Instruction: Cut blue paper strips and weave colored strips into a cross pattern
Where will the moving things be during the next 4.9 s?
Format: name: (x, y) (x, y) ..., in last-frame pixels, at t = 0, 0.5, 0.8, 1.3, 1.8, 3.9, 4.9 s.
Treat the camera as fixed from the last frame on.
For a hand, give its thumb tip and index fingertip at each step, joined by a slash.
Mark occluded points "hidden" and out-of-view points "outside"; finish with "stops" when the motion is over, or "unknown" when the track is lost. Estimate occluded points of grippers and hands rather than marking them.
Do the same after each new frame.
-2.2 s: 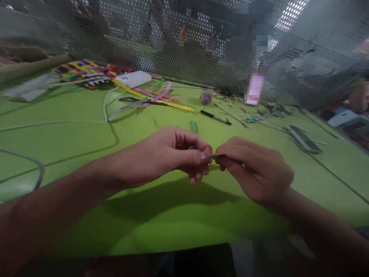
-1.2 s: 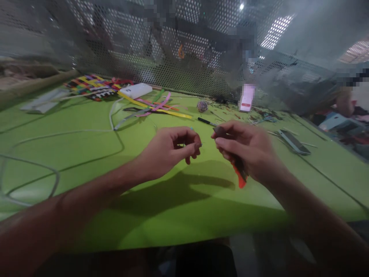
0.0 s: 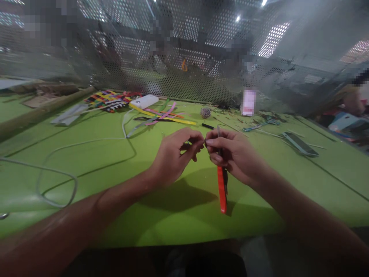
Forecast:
orange-handled craft knife: (222, 176) (224, 170) (220, 147) (215, 148) (228, 176) (285, 149) (241, 148)
thin light blue paper strip: (204, 142) (203, 142) (203, 142) (202, 145) (199, 148) hidden hidden
left hand: (204, 142)/(203, 146) (197, 141)/(198, 143) (202, 142)/(199, 150) (200, 145)/(199, 154) (192, 142)/(193, 151) (146, 113)/(146, 118) (177, 123)/(176, 130)
right hand: (206, 143)/(210, 141) (204, 141)/(207, 142) (207, 143)/(207, 144) (204, 147)/(205, 147) (206, 142)/(208, 145) (257, 125)/(265, 130) (210, 126)/(212, 132)

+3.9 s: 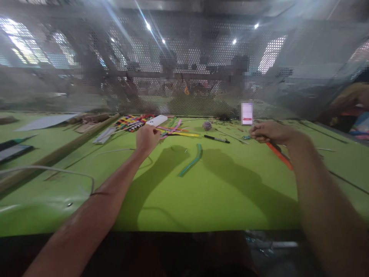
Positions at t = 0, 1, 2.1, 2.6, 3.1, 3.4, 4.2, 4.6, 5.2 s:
orange-handled craft knife: (277, 152) (235, 153) (224, 128) (216, 138) (205, 153) (207, 152) (213, 151) (212, 149) (214, 148)
left hand: (157, 131)/(157, 134) (181, 136)/(181, 142) (183, 145)/(182, 149) (183, 145)/(182, 149) (187, 154)/(189, 156) (190, 152)/(189, 155) (201, 152)/(200, 154) (199, 152)/(198, 153) (202, 152)/(200, 154)
right hand: (250, 133)/(256, 136) (208, 137)/(210, 141) (208, 116)/(211, 117) unknown

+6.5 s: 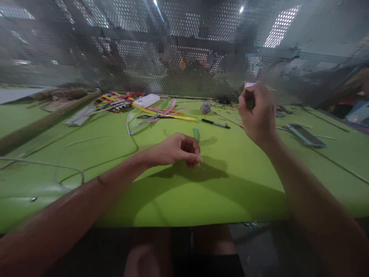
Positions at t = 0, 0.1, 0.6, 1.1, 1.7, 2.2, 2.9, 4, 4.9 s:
orange-handled craft knife: (250, 100) (249, 100) (244, 103) (229, 117) (225, 117) (216, 127) (214, 132) (208, 136) (219, 126)
thin light blue paper strip: (201, 160) (202, 161) (201, 161) hidden hidden (199, 129) (197, 128) (196, 127) (200, 135)
left hand: (204, 163)/(197, 159) (204, 163)/(198, 160) (204, 165)/(199, 162) (172, 115)/(168, 114) (169, 113)/(165, 110) (206, 131)/(200, 144) (199, 126)/(194, 129) (193, 125)/(183, 129) (206, 137)/(200, 135)
right hand: (239, 95)/(238, 101) (240, 96)/(238, 101) (236, 100)/(234, 101) (225, 115)/(226, 118) (220, 116)/(222, 119) (203, 126)/(205, 131) (198, 131)/(201, 132) (205, 122)/(212, 122) (211, 119)/(204, 127)

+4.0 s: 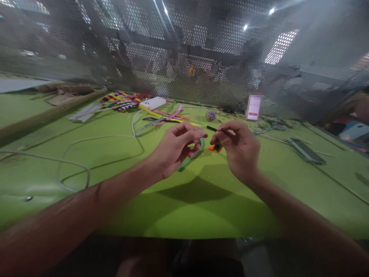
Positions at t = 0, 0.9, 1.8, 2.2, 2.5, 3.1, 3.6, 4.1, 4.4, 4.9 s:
orange-handled craft knife: (218, 145) (228, 136) (226, 144) (223, 146) (221, 140) (226, 143) (219, 146) (213, 149) stops
thin light blue paper strip: (208, 136) (209, 144) (207, 144) (203, 143) (202, 137) (200, 129) (201, 129) (208, 139) stops
left hand: (205, 134)/(195, 137) (216, 147)/(208, 144) (216, 153)/(209, 155) (213, 157)/(208, 157) (207, 139)/(201, 139) (205, 133)/(198, 132) (207, 133)/(199, 132) (212, 135)/(205, 138) (216, 134)/(205, 140) (217, 135)/(206, 140)
right hand: (217, 132)/(223, 132) (221, 129)/(213, 136) (209, 143)/(205, 142) (208, 144)/(202, 140) (214, 147)/(218, 134) (223, 142)/(223, 134) (213, 146)/(210, 147) (212, 150)/(207, 148) stops

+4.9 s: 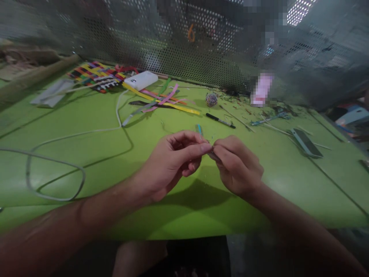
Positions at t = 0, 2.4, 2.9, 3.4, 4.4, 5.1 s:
orange-handled craft knife: (214, 155) hidden hidden hidden hidden (227, 175)
thin light blue paper strip: (209, 145) (213, 152) (215, 153) (219, 151) (216, 149) (210, 151)
left hand: (221, 145)/(206, 148) (247, 169)/(215, 167) (246, 172)/(217, 167) (243, 171)/(216, 164) (236, 166)/(214, 160) (227, 162)/(210, 163)

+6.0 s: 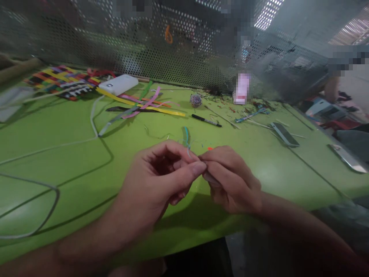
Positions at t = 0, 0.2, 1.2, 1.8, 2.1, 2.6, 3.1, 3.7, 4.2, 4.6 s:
orange-handled craft knife: (211, 178) (210, 179) (209, 177) (208, 179) (208, 178) (207, 178) (206, 178) (220, 153) (222, 152) (221, 143)
thin light blue paper strip: (191, 154) (191, 154) (189, 155) (188, 153) (188, 154) (186, 153) (185, 152) (189, 142) (187, 143) (192, 153)
left hand: (212, 161)/(195, 165) (213, 163)/(195, 166) (210, 164)/(195, 166) (209, 165)/(196, 166) (207, 163)/(195, 164) (206, 165)/(195, 165) (207, 163)/(194, 164) (202, 152)/(190, 154) (207, 151)/(191, 149) (193, 155)/(194, 153)
right hand: (206, 175)/(200, 172) (207, 176)/(200, 172) (204, 175)/(197, 171) (201, 178)/(201, 172) (202, 179)/(201, 170) (201, 177)/(197, 176) (197, 176)/(195, 173) (208, 152)/(211, 152) (205, 151)/(205, 152) (207, 144)/(207, 147)

